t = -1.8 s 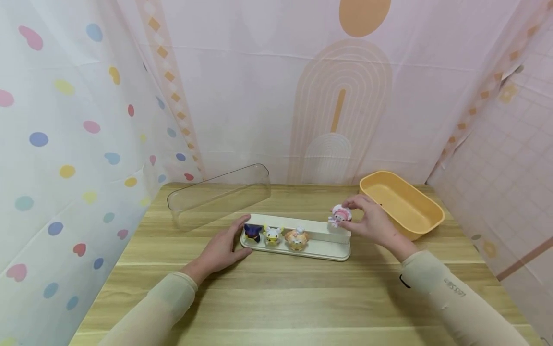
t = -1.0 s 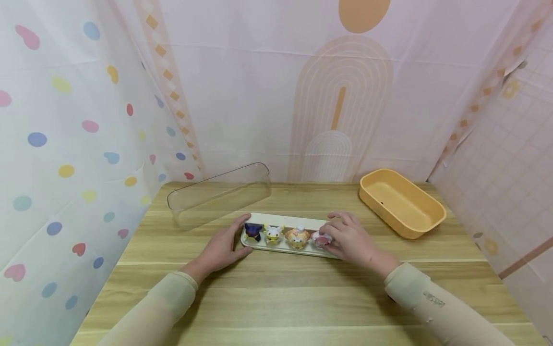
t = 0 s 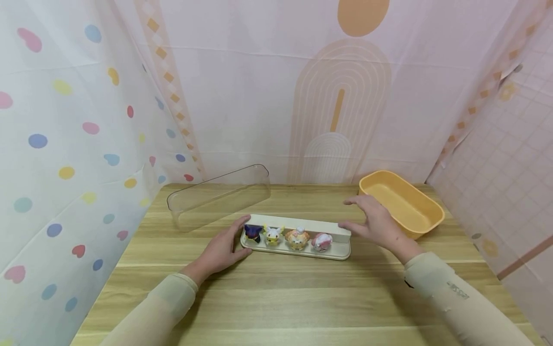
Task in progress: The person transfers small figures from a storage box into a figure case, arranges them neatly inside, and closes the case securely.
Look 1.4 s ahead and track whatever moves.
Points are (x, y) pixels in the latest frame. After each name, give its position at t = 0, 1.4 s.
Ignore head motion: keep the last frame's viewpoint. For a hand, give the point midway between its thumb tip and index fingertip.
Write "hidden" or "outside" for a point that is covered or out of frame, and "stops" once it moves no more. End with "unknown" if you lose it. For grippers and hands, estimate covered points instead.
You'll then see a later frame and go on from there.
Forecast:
right hand: (327, 216) (382, 205)

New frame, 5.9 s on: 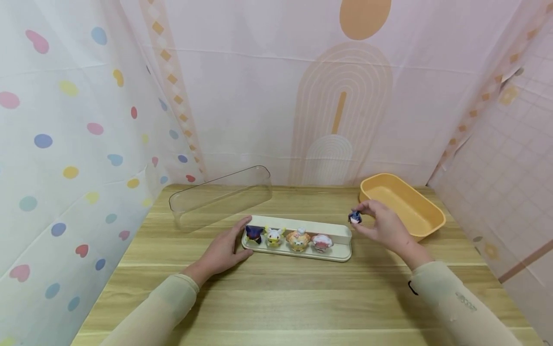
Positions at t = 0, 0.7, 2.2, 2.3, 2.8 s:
small dark blue and white figure: (355, 217) (344, 246) (338, 247) stops
left hand: (240, 233) (240, 233) (218, 222) (205, 212) (187, 201)
right hand: (342, 217) (331, 244) (329, 229) (330, 225) (320, 211)

